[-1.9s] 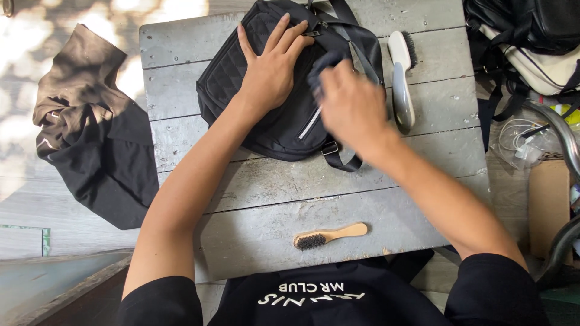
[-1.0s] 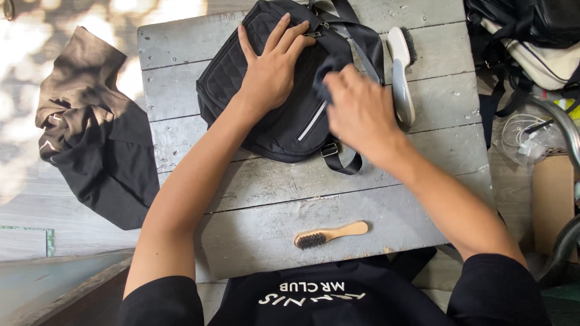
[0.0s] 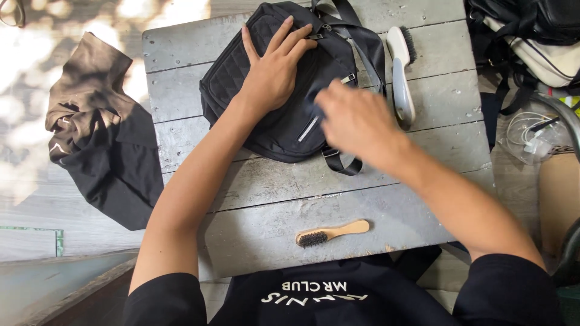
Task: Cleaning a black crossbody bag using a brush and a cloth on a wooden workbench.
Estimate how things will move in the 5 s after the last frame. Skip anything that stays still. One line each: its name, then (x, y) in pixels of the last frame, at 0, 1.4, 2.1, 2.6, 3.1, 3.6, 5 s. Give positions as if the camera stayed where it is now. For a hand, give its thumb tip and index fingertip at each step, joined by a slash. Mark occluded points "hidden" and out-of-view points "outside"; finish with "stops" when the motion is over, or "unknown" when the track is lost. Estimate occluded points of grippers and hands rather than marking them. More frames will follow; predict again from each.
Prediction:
black crossbody bag: (279, 83) (282, 78) (245, 55) (260, 88) (292, 106) (287, 102) (294, 100)
dark blue cloth: (319, 100) (438, 43) (440, 39) (437, 40) (437, 41) (444, 53) (444, 53)
left hand: (288, 61)/(314, 46) (314, 164)/(315, 107) (156, 41)/(174, 8) (201, 128)/(202, 121) (254, 129)/(259, 107) (217, 41)/(212, 57) (271, 40)/(270, 16)
right hand: (326, 115)/(324, 106) (408, 59)/(417, 54) (437, 36)/(446, 27) (434, 37)/(441, 27) (414, 52)/(422, 39) (344, 150)/(337, 144) (343, 174)/(329, 133)

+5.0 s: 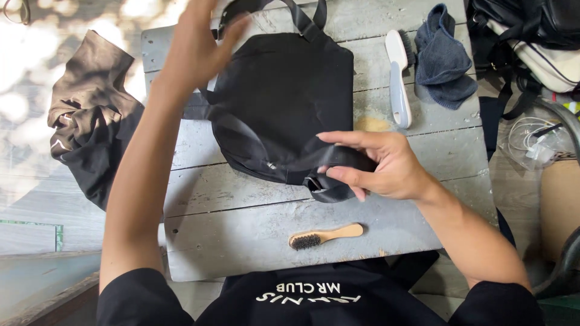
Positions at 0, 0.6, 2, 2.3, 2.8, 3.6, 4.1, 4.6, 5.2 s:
black crossbody bag: (283, 107) (282, 105) (297, 85) (300, 82) (305, 79) stops
small wooden brush: (326, 235) (326, 235) (326, 235) (339, 235) (372, 177) (351, 94) (353, 103) (329, 126) (310, 123)
left hand: (261, 46)/(261, 22) (195, 265)/(223, 241) (264, 164)/(270, 89) (280, 166)/(274, 88) (294, 147)/(261, 78) (294, 158)/(231, 75) (293, 158)/(230, 78) (289, 157)/(225, 78) (289, 153)/(229, 83)
right hand: (332, 182)/(319, 140) (320, 150)/(314, 119) (346, 255)/(347, 213) (348, 241)/(356, 239) (381, 195)/(380, 180) (351, 103)/(354, 86) (350, 117)/(343, 91) (332, 136)/(319, 111) (318, 127)/(303, 105)

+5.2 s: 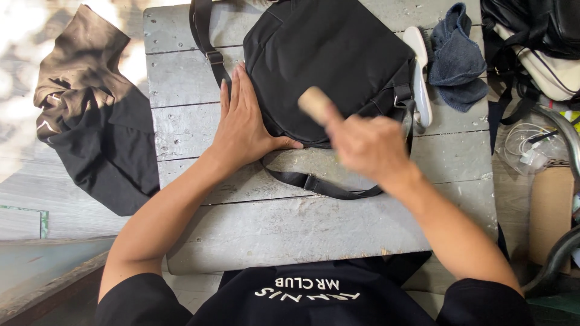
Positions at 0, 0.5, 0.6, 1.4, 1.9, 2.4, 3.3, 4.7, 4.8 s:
black crossbody bag: (324, 71) (324, 69) (325, 69) (325, 71) (314, 77) stops
small wooden brush: (328, 116) (395, 81) (385, 88) (398, 86) (387, 85) (354, 107) (309, 92) (264, 79) (301, 37)
left hand: (301, 145)/(243, 68) (305, 154)/(245, 68) (305, 154)/(246, 67) (294, 147)/(245, 72) (279, 152)/(233, 71) stops
right hand: (336, 121)/(324, 97) (385, 99)/(379, 72) (378, 108)/(373, 80) (387, 100)/(382, 77) (382, 101)/(375, 73) (355, 117)/(351, 91) (316, 108)/(306, 68) (294, 81)/(253, 43) (319, 54)/(294, 9)

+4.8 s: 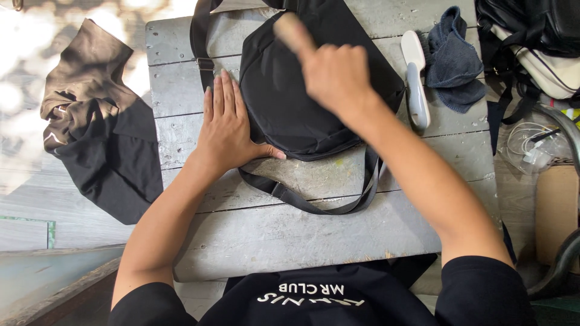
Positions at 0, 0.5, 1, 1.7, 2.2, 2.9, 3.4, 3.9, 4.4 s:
small wooden brush: (302, 43) (325, 16) (273, 46) (332, 133) (359, 139) (352, 139) (311, 148) (360, 62) (333, 79)
right hand: (320, 60)/(294, 17) (326, 40)/outside (286, 51)/(262, 20) (343, 137)/(321, 113) (372, 157)/(353, 130) (364, 151)/(349, 124) (332, 143)/(297, 122) (365, 85)/(351, 44) (344, 93)/(324, 51)

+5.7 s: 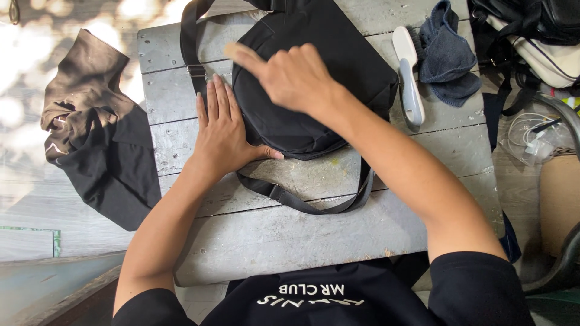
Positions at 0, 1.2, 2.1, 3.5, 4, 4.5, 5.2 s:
black crossbody bag: (311, 80) (311, 81) (312, 81) (310, 76) (302, 73) stops
small wooden brush: (254, 63) (296, 144) (310, 143) (376, 103) (353, 127) (368, 115) (336, 136)
left hand: (284, 159)/(224, 83) (282, 159)/(228, 85) (283, 163)/(229, 85) (295, 152)/(270, 131) (296, 148)/(264, 126) (296, 147)/(263, 129) (299, 164)/(275, 122)
right hand: (275, 63)/(234, 38) (314, 143)/(283, 126) (327, 150)/(298, 128) (372, 126)/(351, 95) (363, 146)/(351, 104) (374, 145)/(362, 98) (343, 161)/(327, 127)

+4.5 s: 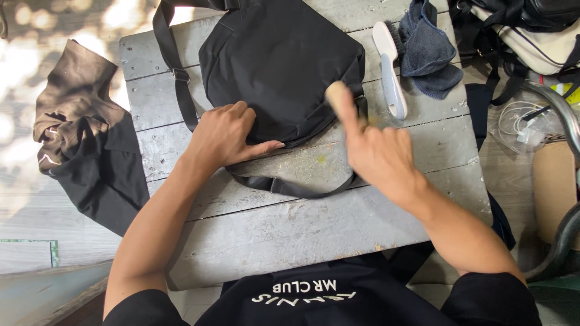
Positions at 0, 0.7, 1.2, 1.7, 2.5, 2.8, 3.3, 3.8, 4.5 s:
dark blue cloth: (428, 52) (428, 52) (428, 52) (420, 34) (328, 105) (275, 140) (288, 96) (279, 64) (258, 51)
small wooden brush: (347, 111) (314, 134) (312, 195) (318, 234) (312, 243) stops
left hand: (279, 147)/(244, 130) (281, 164)/(255, 123) (300, 209)/(293, 190) (313, 241)/(304, 218) (272, 140)/(254, 102) (244, 108)/(214, 74) (245, 109)/(216, 76) (267, 137)/(222, 77) (272, 151)/(194, 78)
right hand: (355, 141)/(339, 95) (321, 158)/(302, 126) (394, 90)/(387, 84) (411, 55)/(428, 23) (334, 120)/(325, 102) (289, 157)/(270, 141) (311, 105)/(295, 88) (305, 82)/(281, 62) (286, 78)/(255, 61)

